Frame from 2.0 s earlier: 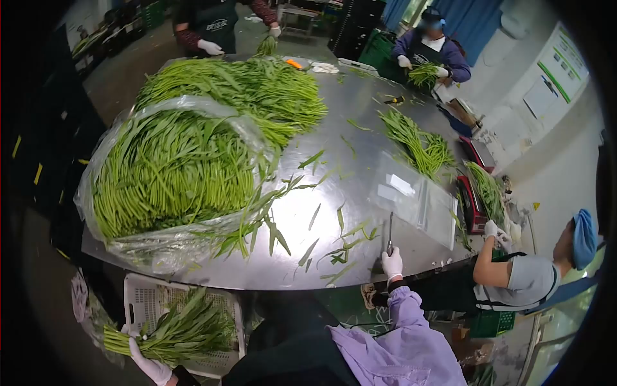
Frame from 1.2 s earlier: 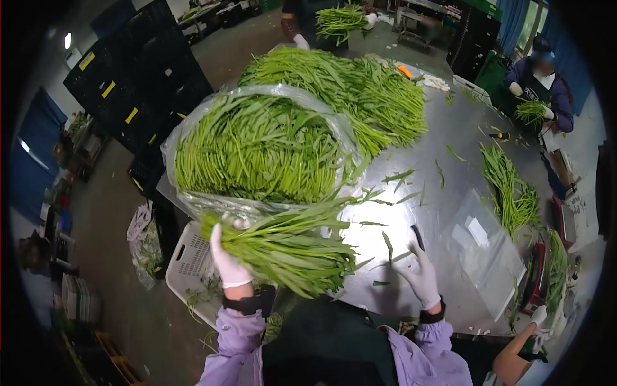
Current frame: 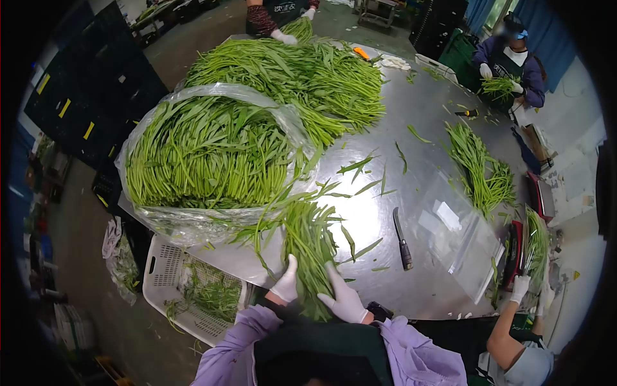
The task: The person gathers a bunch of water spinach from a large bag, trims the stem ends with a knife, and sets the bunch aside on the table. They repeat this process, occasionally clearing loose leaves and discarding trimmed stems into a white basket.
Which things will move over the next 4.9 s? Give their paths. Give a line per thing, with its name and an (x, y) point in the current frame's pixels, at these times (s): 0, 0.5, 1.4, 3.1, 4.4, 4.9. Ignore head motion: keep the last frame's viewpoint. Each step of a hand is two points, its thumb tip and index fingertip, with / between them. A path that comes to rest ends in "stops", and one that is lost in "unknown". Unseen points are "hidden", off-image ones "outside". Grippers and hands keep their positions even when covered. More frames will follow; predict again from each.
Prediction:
bunch of water spinach: (310, 253) (321, 246) (291, 272) (279, 294) (254, 292) (268, 294)
left hand: (291, 253)/(317, 254) (320, 266)/(328, 263) (277, 311)/(286, 298) (250, 337)/(265, 320) (225, 334)/(248, 324) (241, 331)/(256, 315)
right hand: (320, 295)/(331, 264) (319, 303)/(315, 277) (333, 286)/(327, 298) (327, 285)/(323, 282) (310, 276)/(303, 284) (307, 301)/(290, 291)

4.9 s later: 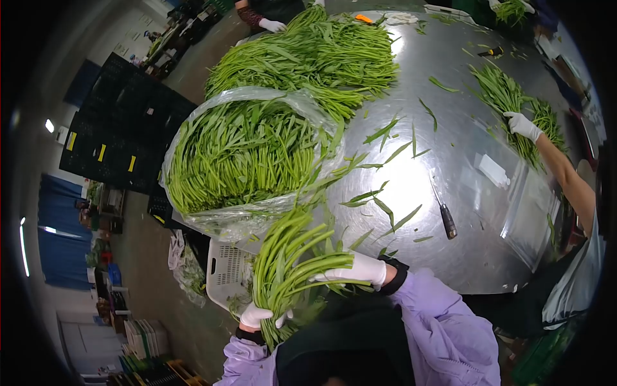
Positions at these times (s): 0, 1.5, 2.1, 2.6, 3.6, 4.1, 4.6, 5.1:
bunch of water spinach: (289, 275) (308, 284) (308, 289) (307, 284) (296, 277) (297, 277) (295, 282) (294, 285)
left hand: (267, 312)/(285, 297) (294, 326)/(300, 303) (290, 332)/(295, 312) (290, 327)/(296, 307) (291, 287)/(298, 276) (274, 282)/(297, 268) (273, 287)/(299, 271) (277, 290)/(293, 274)
right hand: (321, 280)/(308, 270) (354, 226)/(355, 223) (381, 201)/(377, 206) (342, 256)/(332, 250) (330, 285)/(325, 266) (404, 265)/(390, 269) (334, 287)/(341, 272) (348, 267)/(351, 259)

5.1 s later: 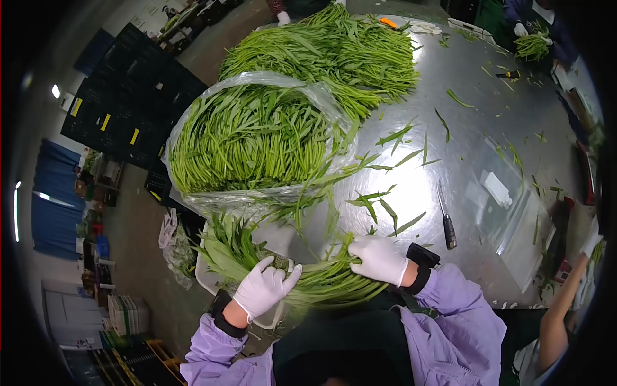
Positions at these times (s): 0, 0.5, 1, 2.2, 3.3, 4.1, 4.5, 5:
bunch of water spinach: (297, 278) (302, 277) (304, 287) (285, 264) (296, 266) (303, 269) (306, 272) (294, 276)
left hand: (278, 281)/(298, 266) (274, 283)/(298, 270) (276, 294)/(298, 281) (267, 291)/(283, 281) (277, 315)/(281, 283) (284, 314)/(290, 281) (290, 319)/(299, 289) (273, 325)/(277, 287)
right hand: (353, 265)/(356, 257) (363, 249)/(352, 245) (346, 265)/(339, 256) (387, 227)/(381, 241) (344, 264)/(346, 252) (339, 273)/(331, 268) (356, 277)/(350, 272) (368, 259)/(361, 262)

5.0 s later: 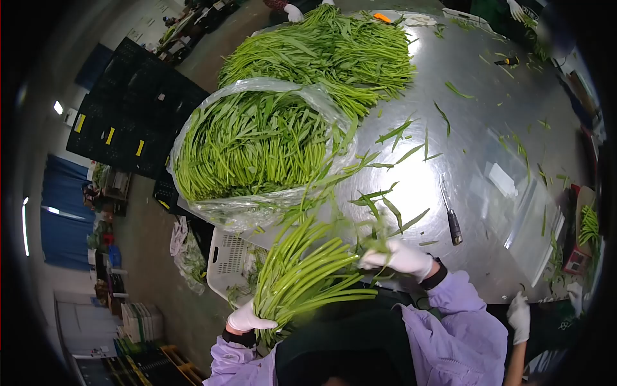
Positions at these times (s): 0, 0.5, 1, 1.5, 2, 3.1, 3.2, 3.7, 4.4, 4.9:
bunch of water spinach: (297, 278) (299, 277) (300, 282) (304, 279) (301, 277) (272, 280) (257, 278) (215, 267) (310, 260) (324, 255)
left hand: (277, 327)/(280, 290) (281, 327)/(283, 289) (284, 327)/(287, 290) (287, 324)/(290, 288) (281, 322)/(286, 289) (261, 310)/(270, 285) (243, 302)/(258, 291) (211, 284)/(223, 288) (295, 288)/(300, 274) (311, 244)/(310, 221)
right hand: (368, 260)/(362, 263) (330, 273)/(319, 265) (336, 277)/(324, 269) (334, 267)/(326, 262) (346, 271)/(335, 270) (390, 242)/(386, 246) (407, 199)/(402, 205) (286, 273)/(284, 252) (341, 234)/(327, 213) (344, 219)/(336, 213)

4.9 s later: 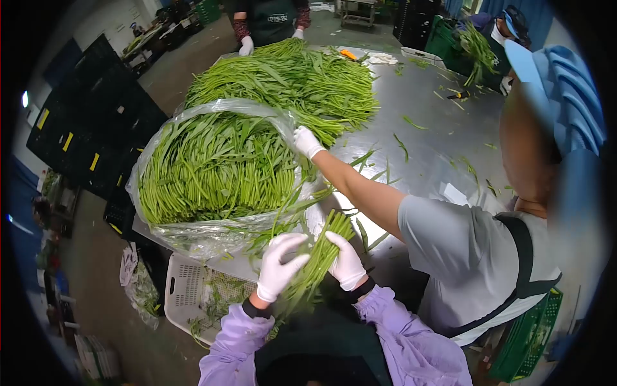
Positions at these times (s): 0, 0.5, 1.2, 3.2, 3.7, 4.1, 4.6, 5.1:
bunch of water spinach: (310, 272) (310, 268) (295, 284) (360, 194) (468, 166) stops
left hand: (307, 260)/(304, 238) (310, 271)/(304, 267) (285, 283)/(302, 283) (380, 260)/(379, 236) (303, 240)/(289, 223) (266, 230)/(267, 221) (256, 201)/(241, 186) (285, 187)/(274, 173)
right hand: (330, 236)/(321, 231) (316, 236)/(310, 231) (307, 237)/(295, 229) (445, 182)/(431, 121) (505, 201)/(488, 172) (321, 188)/(310, 184) (269, 188)/(279, 185) (286, 170)/(276, 178)

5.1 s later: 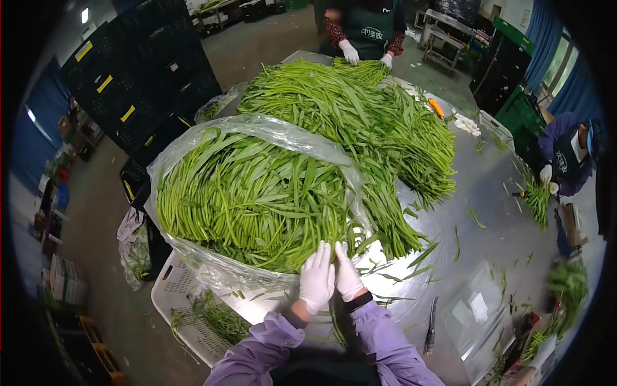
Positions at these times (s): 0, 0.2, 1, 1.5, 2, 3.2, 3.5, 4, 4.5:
leafy bunch of water spinach: (328, 222) (333, 223) (342, 219) (351, 226) (380, 251) (365, 317) (385, 334) (401, 317) (406, 314)
left hand: (332, 267)/(325, 246) (332, 264)/(334, 252) (344, 264)/(338, 243) (344, 242)/(347, 237) (383, 297)/(381, 283) (364, 358)/(369, 353) (388, 370)/(394, 362) (399, 355)/(402, 348) (407, 363)/(407, 355)
right hand: (339, 243)/(323, 244) (352, 241)/(336, 239) (352, 241)/(344, 236) (353, 244)/(354, 231) (374, 295)/(385, 278) (379, 364)/(387, 358) (411, 357)/(409, 353) (392, 366)/(402, 352) (393, 364)/(397, 350)

